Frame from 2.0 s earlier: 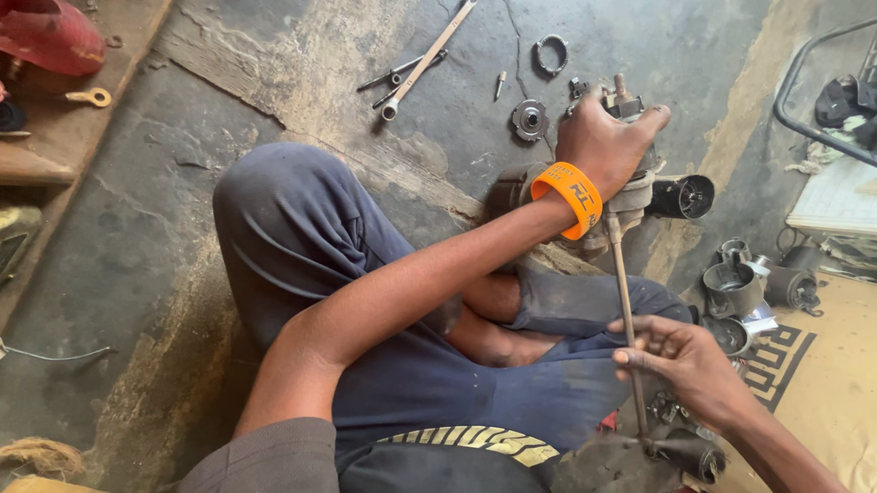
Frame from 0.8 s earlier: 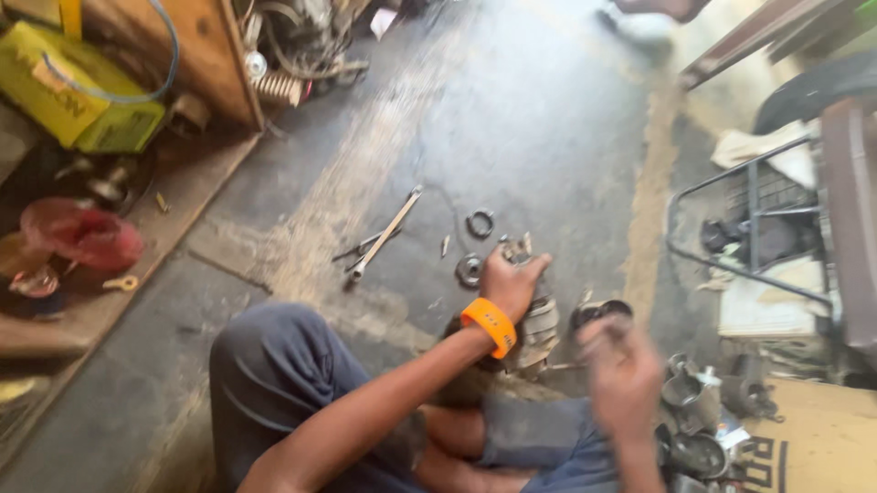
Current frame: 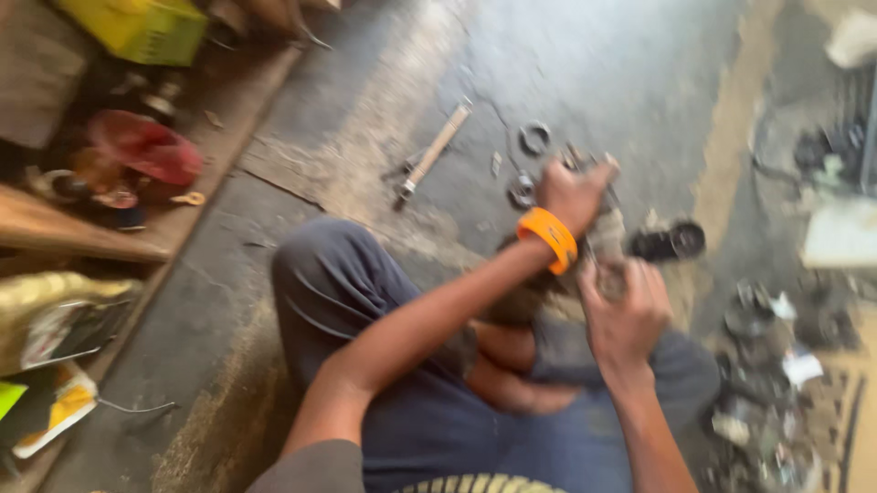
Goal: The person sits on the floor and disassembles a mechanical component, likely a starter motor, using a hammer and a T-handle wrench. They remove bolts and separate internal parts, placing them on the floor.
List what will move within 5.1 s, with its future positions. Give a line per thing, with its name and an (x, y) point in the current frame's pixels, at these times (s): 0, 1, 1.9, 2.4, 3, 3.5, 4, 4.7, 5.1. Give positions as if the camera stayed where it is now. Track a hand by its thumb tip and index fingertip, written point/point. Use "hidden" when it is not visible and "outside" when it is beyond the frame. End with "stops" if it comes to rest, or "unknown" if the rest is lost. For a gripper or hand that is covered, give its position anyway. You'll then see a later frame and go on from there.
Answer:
black cylindrical solenoid with terminal studs: (589, 181) (617, 180) (614, 181) (644, 256) (654, 274) (716, 287) (723, 293) (740, 332) (739, 329)
cast metal starter motor housing: (582, 246) (565, 248) (600, 240) (553, 256) (574, 251) (600, 270) stops
planetary gear and pinion drive assembly: hidden hidden hidden (568, 242) (568, 242) (584, 256) stops
left hand: (613, 164)/(591, 170) (646, 170)/(609, 173) (652, 195)/(608, 170) (666, 278)/(657, 235) (675, 298)/(656, 222) (575, 290)/(605, 216) (571, 287)/(601, 214) stops
right hand: (593, 263)/(606, 264) (474, 301)/(474, 298) (588, 233)/(611, 221) (585, 268)/(594, 233) (634, 304)/(671, 250) (687, 308)/(738, 259) (681, 317)/(758, 269) (723, 357)/(795, 293) (735, 356)/(782, 302)

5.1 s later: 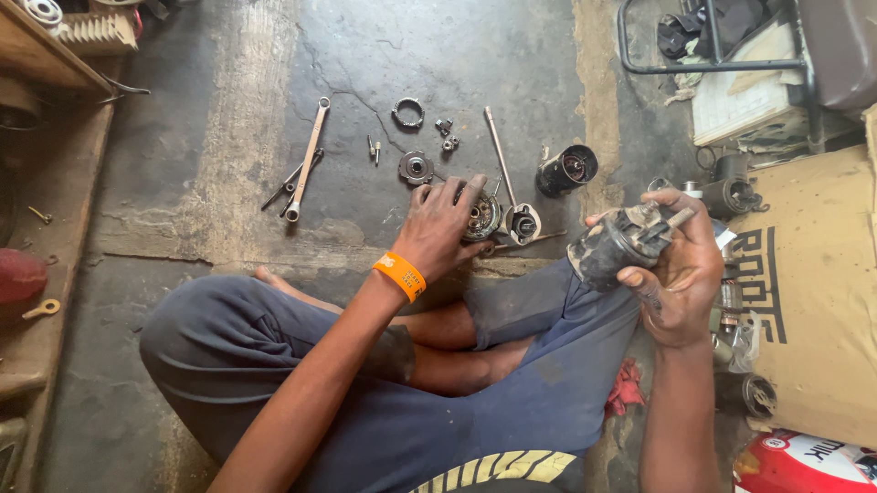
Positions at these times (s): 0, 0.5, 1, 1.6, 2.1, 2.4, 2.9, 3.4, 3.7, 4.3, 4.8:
black cylindrical solenoid with terminal studs: (621, 244) (612, 241) (612, 234) (544, 142) (496, 144) (601, 136) (643, 160) (552, 144) (487, 148) (475, 145) (475, 145)
right hand: (620, 273)/(652, 203) (605, 271)/(644, 206) (583, 265)/(658, 219) (522, 154)/(556, 120) (494, 151)/(507, 127) (636, 128)/(596, 122) (705, 145)/(648, 131) (526, 174)/(554, 129) (477, 161)/(491, 130) (553, 242)/(551, 198) (535, 235)/(525, 207)

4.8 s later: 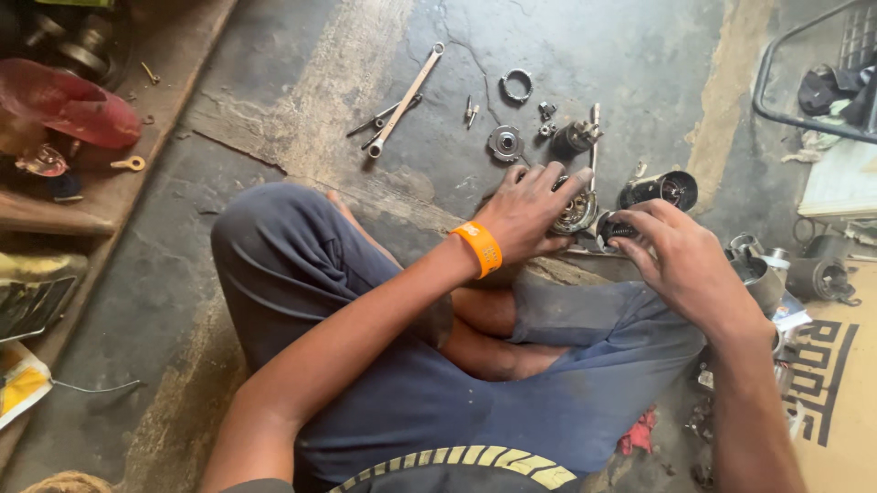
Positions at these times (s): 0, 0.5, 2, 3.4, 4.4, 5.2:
cast metal starter motor housing: (589, 226) (591, 224) (571, 232) (576, 231) (550, 234) (583, 222)
planetary gear and pinion drive assembly: (574, 207) (580, 206) hidden hidden (529, 221) (559, 211)
metal solenoid plunger: (615, 230) (616, 233) (585, 234) (592, 229) (594, 241) (618, 224)
left hand: (567, 243)/(588, 168) (587, 241)/(606, 180) (566, 237)/(583, 206) (571, 228)/(575, 213) (523, 134)/(527, 101) (532, 246)/(583, 161)
right hand: (617, 248)/(615, 217) (617, 253)/(623, 215) (546, 244)/(550, 233) (553, 243)/(565, 228) (550, 253)/(557, 225) (605, 245)/(626, 203)

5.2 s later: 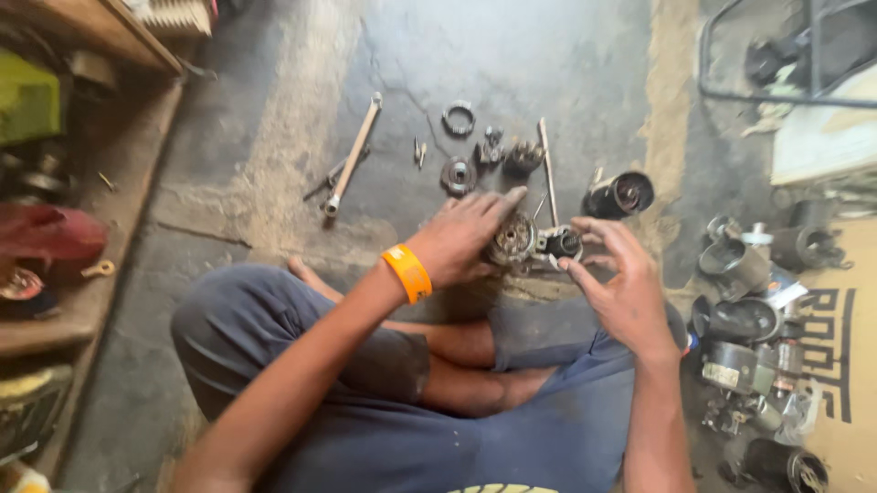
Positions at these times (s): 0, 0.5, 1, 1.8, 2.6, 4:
cast metal starter motor housing: (536, 244) (527, 240) (526, 238) (530, 236) (531, 235) (555, 237)
planetary gear and pinion drive assembly: (511, 237) (507, 234) (501, 230) (505, 232) (508, 230) (540, 230)
left hand: (495, 275)/(523, 186) (511, 269)/(519, 171) (515, 268)/(504, 194) (522, 263)/(504, 202) (521, 261)/(510, 199) (560, 266)/(546, 181)
right hand: (561, 263)/(572, 220) (522, 260)/(550, 219) (523, 257)/(551, 216) (532, 258)/(546, 209) (530, 265)/(554, 206) (592, 263)/(577, 237)

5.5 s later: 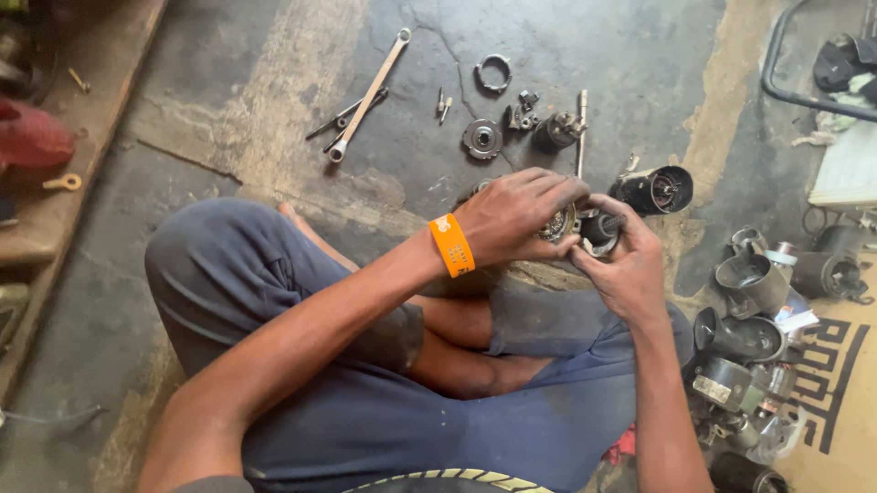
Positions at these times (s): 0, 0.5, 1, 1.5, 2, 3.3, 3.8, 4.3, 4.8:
cast metal starter motor housing: (573, 230) (513, 198) (529, 224) (490, 194) (552, 233) (545, 244) (554, 238) (568, 245) (563, 238)
planetary gear and pinion drive assembly: (555, 222) (526, 218) (501, 214) hidden hidden hidden (528, 224) (546, 227) (539, 225)
metal solenoid plunger: (603, 226) (580, 229) (560, 232) hidden hidden hidden (592, 244) stops
left hand: (575, 240)/(586, 182) (596, 242)/(605, 230) (510, 137)/(508, 123) (569, 241)/(560, 232) (552, 243)/(534, 214) (573, 249)/(560, 212) (508, 254)/(559, 177) (548, 267)/(563, 190) (545, 263)/(554, 185)
right hand: (564, 248)/(583, 200) (551, 252)/(577, 212) (537, 264)/(551, 207) (531, 256)/(541, 224) (531, 249)/(551, 216) (533, 259)/(553, 227) (601, 279)/(616, 227) (602, 275)/(598, 232) (541, 259)/(577, 210)

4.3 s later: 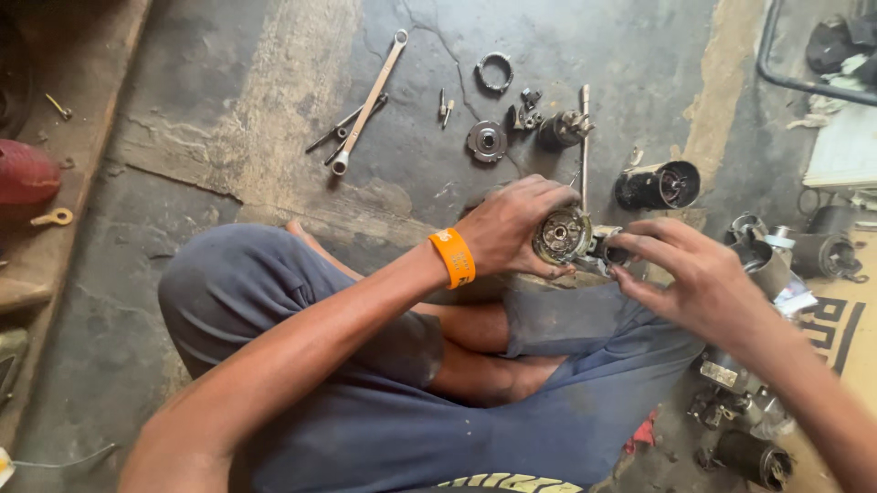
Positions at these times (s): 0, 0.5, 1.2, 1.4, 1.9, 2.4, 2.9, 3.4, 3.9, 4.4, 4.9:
cast metal starter motor housing: (582, 249) (575, 240) (601, 240) (602, 242) (563, 226) stops
planetary gear and pinion drive assembly: (560, 233) (554, 232) (569, 229) (570, 223) (575, 216) (496, 76) (450, 61) (522, 160) (569, 257) (537, 316) (551, 352)
metal solenoid plunger: (617, 251) (610, 247) (641, 271) (584, 300) (530, 267) (734, 219) (520, 129) (526, 146) (535, 171) stops
left hand: (565, 272)/(577, 195) (561, 269)/(568, 190) (580, 272)/(583, 187) (583, 263)/(581, 179) (593, 260)/(583, 174) (554, 131)/(487, 26) (500, 71)/(430, 35) (531, 120)/(529, 129) (621, 327)/(603, 248) (563, 368)/(531, 282) (559, 381)/(536, 306)
right hand: (620, 278)/(614, 236) (553, 262)/(588, 211) (608, 265)/(624, 235) (632, 241)/(638, 225) (528, 268)/(539, 244) (681, 214)/(701, 203) (531, 171)/(522, 143) (653, 247)/(648, 229) (518, 315)/(527, 274) (537, 361)/(528, 361) (588, 369)/(534, 397)

